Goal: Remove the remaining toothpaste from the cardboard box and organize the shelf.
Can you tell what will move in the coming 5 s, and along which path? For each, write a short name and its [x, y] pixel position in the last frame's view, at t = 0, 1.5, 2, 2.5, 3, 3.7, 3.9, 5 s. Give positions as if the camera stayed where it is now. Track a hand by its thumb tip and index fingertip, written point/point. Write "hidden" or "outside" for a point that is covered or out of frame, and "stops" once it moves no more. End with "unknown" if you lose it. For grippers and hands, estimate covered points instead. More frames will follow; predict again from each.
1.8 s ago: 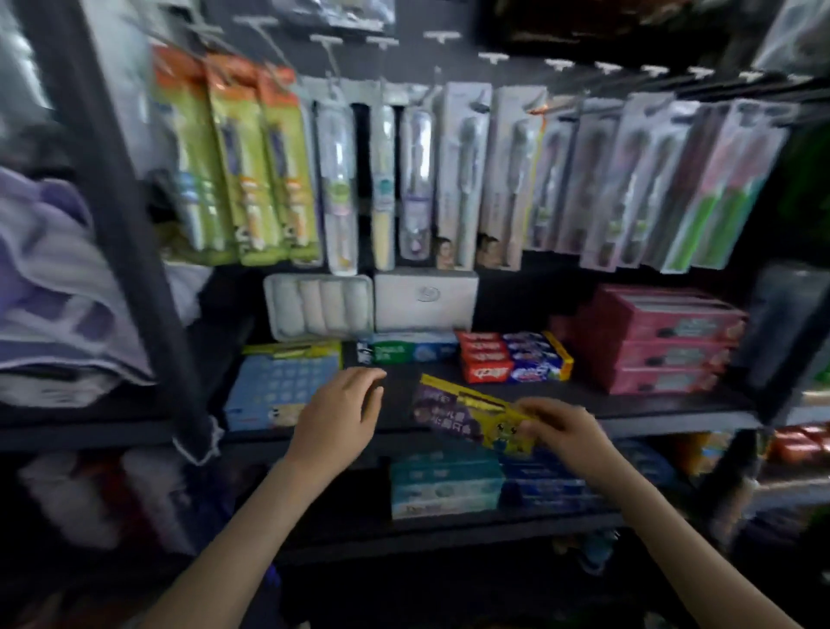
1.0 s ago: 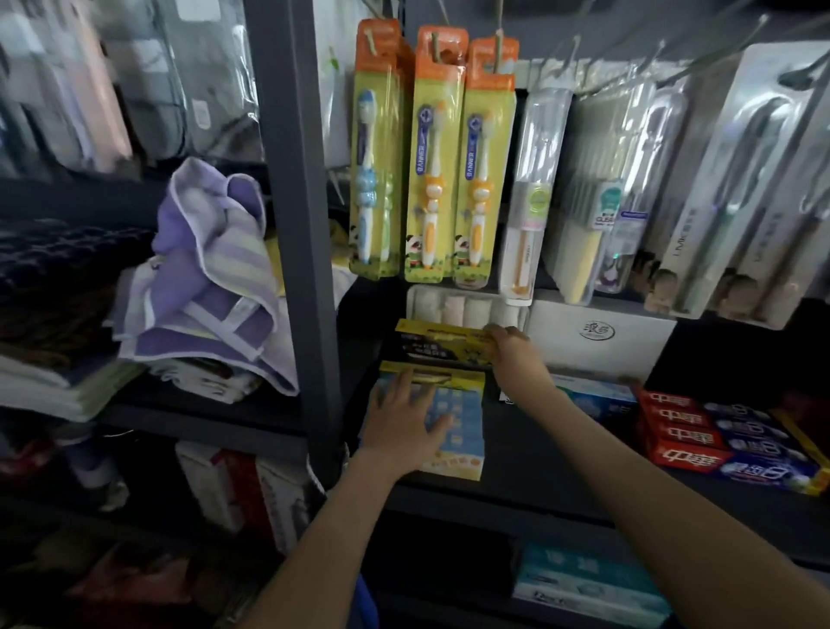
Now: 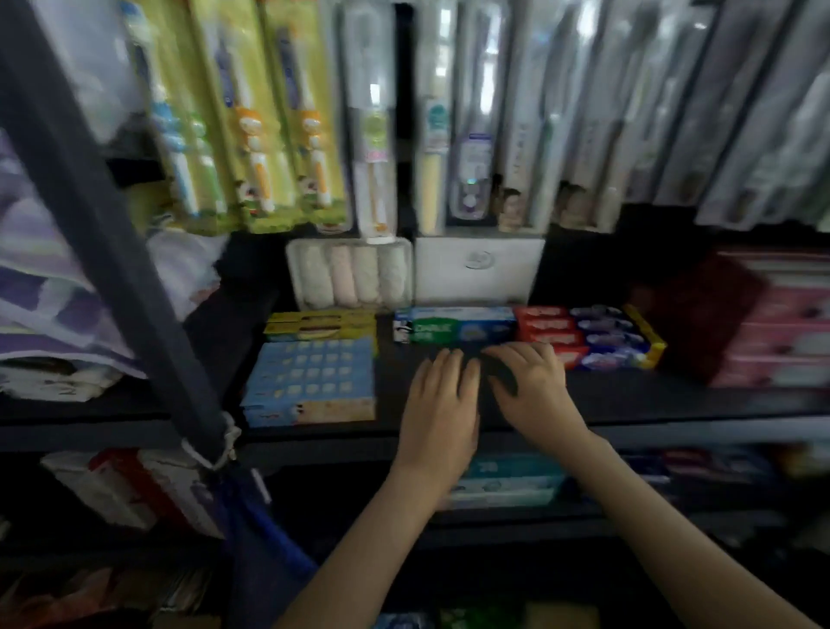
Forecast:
yellow and pink children's toothpaste box: hidden outside outside outside [623, 492] [336, 287] [317, 296] hidden
left hand: [472, 413]/[469, 370] outside outside outside [581, 434]/[571, 421] [340, 350]/[326, 320] [344, 353]/[330, 321] outside
right hand: [496, 384]/[488, 356] outside outside outside [654, 451]/[636, 434] [407, 300]/[390, 274] [382, 298]/[363, 279] outside

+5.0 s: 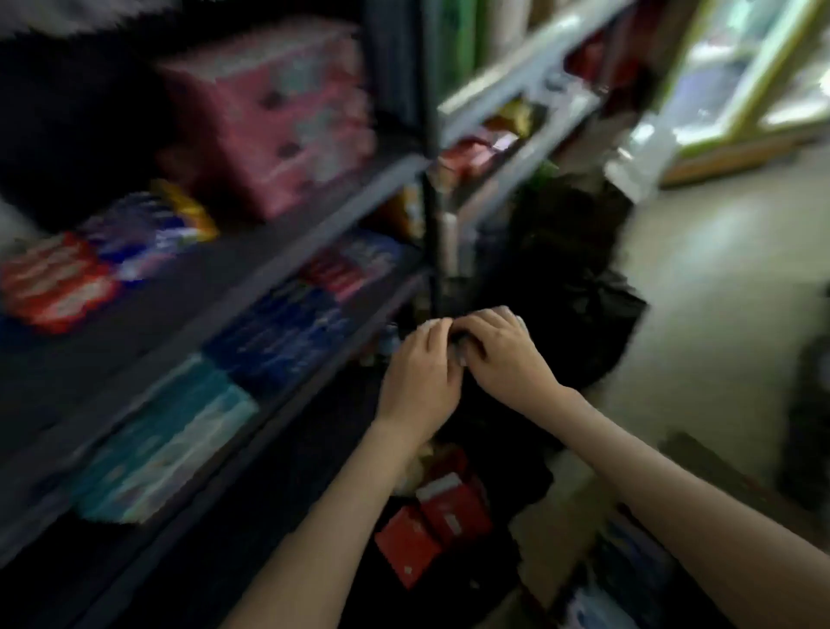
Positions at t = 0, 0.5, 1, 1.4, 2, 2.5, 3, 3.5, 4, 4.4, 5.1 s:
green and blue Darlie toothpaste box: outside outside outside outside [755, 553] [496, 365] [118, 349] outside outside outside hidden
left hand: [456, 354]/[446, 316] [658, 577]/[658, 556] outside/[605, 599] [616, 628]/[611, 596] [687, 484]/[688, 501] [392, 327]/[418, 344] outside outside outside outside [465, 380]/[466, 354]
right hand: [465, 341]/[450, 331] outside/[708, 605] outside outside [766, 549]/[774, 564] [523, 351]/[532, 353] [207, 301]/[238, 317] [1, 377]/outside [10, 380]/outside [5, 368]/outside [485, 376]/[478, 359]

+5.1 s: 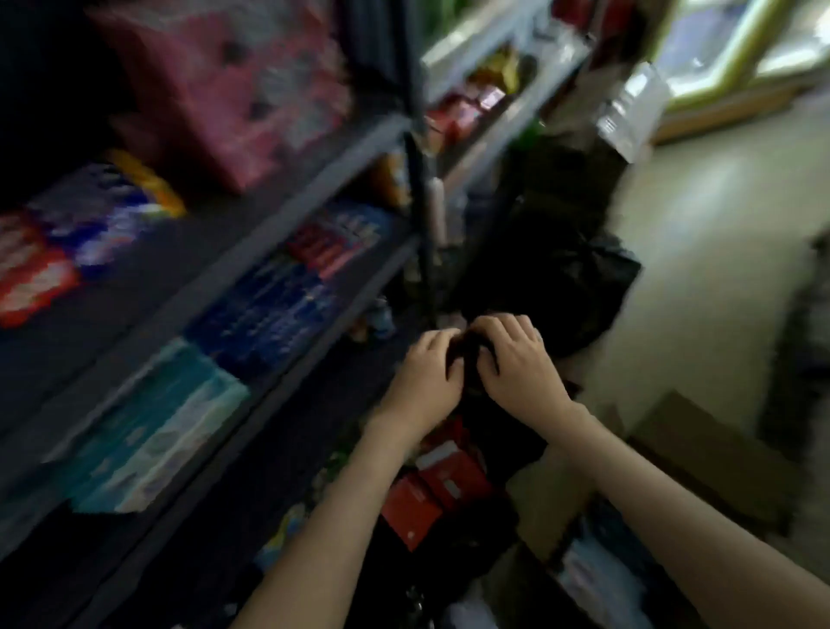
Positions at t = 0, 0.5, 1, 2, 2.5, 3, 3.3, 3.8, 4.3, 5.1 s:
green and blue Darlie toothpaste box: [636, 527] [636, 527] [636, 524] [657, 525] [686, 458] [418, 346] [205, 339] outside outside outside
left hand: [461, 353]/[462, 326] [627, 548]/[620, 526] [621, 534]/[616, 511] [631, 541]/[654, 516] [641, 460]/[625, 425] [338, 336]/[366, 357] [63, 371]/[114, 379] outside outside outside
right hand: [482, 348]/[474, 331] [673, 606]/[673, 583] [638, 547]/[651, 526] [647, 555]/[659, 546] [717, 459]/[704, 441] [479, 302]/[466, 302] [213, 305]/[231, 257] outside outside outside

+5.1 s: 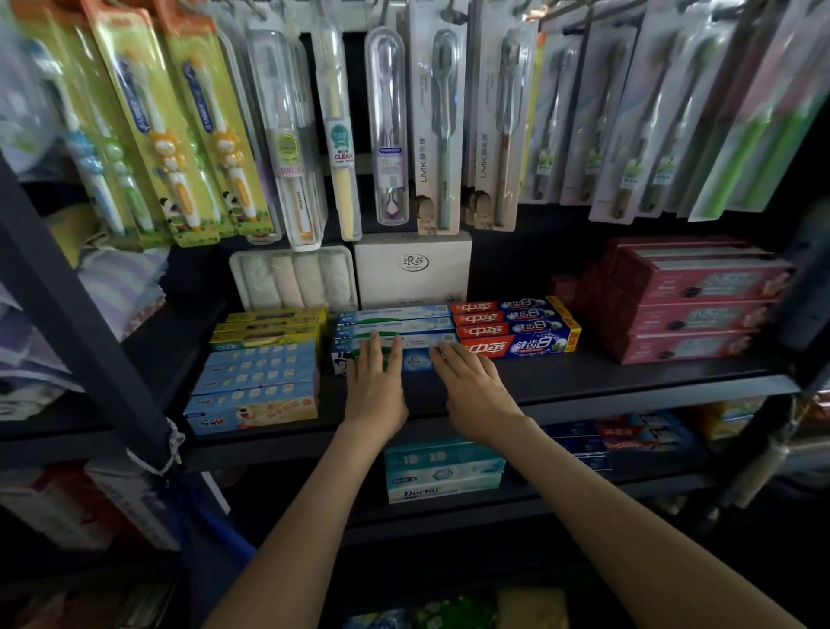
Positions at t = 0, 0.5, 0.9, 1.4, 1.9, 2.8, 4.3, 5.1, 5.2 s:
green and blue Darlie toothpaste box: hidden hidden outside outside outside outside [422, 353] [396, 372] [396, 372]
left hand: [397, 385]/[392, 330] outside/[756, 603] outside outside outside outside [392, 382]/[341, 330] [388, 406]/[396, 348] [392, 401]/[395, 346]
right hand: [447, 390]/[432, 339] outside outside outside outside outside [437, 382]/[433, 328] [458, 389]/[439, 343] [458, 393]/[441, 345]

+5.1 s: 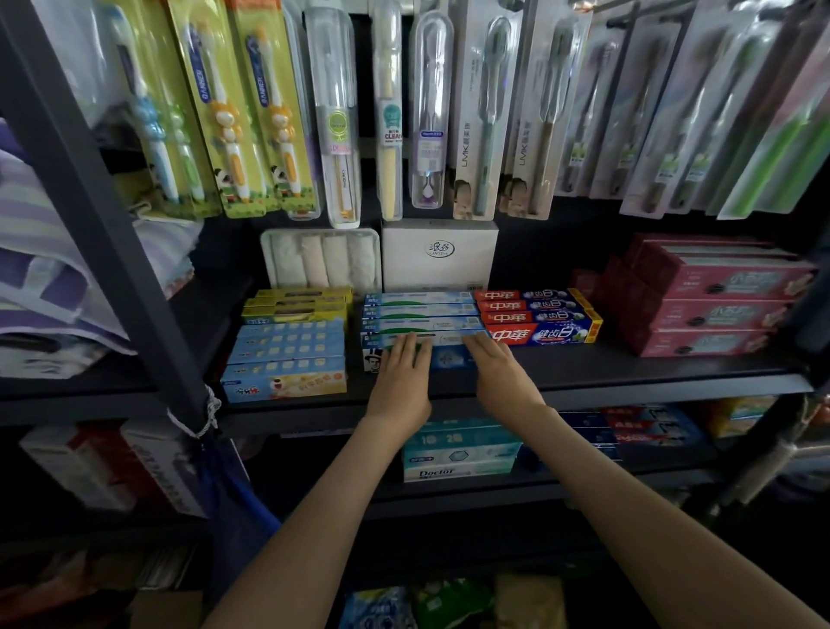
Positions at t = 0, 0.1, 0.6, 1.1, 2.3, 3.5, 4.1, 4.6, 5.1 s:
Darlie toothpaste box with pink accent: hidden hidden hidden hidden outside outside [440, 395] [431, 368] [422, 369]
left hand: [415, 385]/[425, 329] [419, 380]/[424, 327] [786, 565]/[780, 508] outside outside outside [387, 433]/[390, 384] [382, 380]/[395, 331] [483, 421]/[482, 376]
right hand: [483, 372]/[466, 327] [484, 375]/[468, 328] [806, 590]/[807, 550] outside outside outside [503, 386]/[511, 369] [490, 368]/[501, 347] [545, 397]/[550, 369]

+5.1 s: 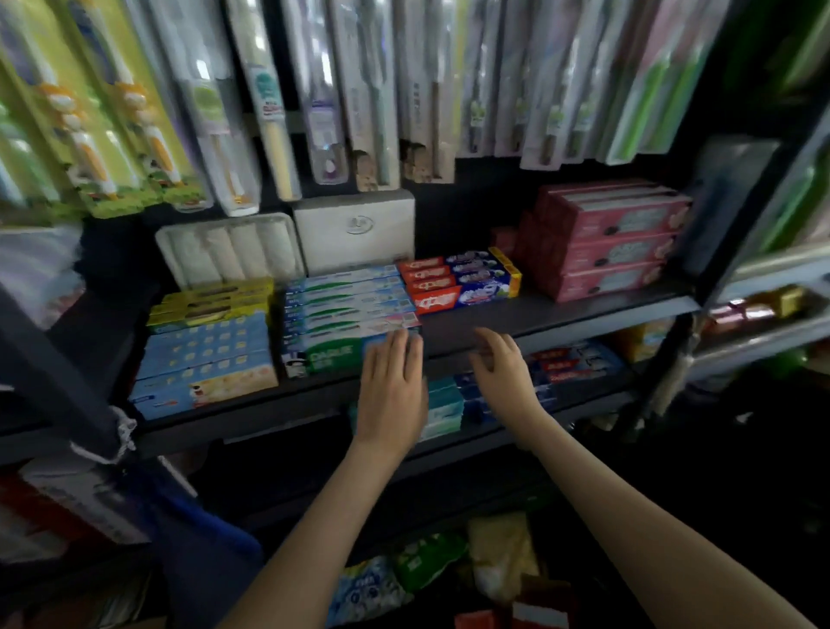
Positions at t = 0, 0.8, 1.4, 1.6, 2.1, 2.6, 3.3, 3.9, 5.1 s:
shiny green and blue Darlie toothpaste box: outside outside outside outside outside [693, 529] [377, 339] [346, 269] [351, 264]
left hand: [418, 388]/[410, 345] outside outside outside outside [640, 557]/[647, 496] [353, 379]/[351, 325] [341, 285]/[320, 238] [555, 335]/[550, 305]
right hand: [473, 354]/[475, 327] outside outside outside outside [731, 574]/[722, 504] [415, 357]/[409, 303] [420, 270]/[390, 241] [561, 329]/[553, 302]

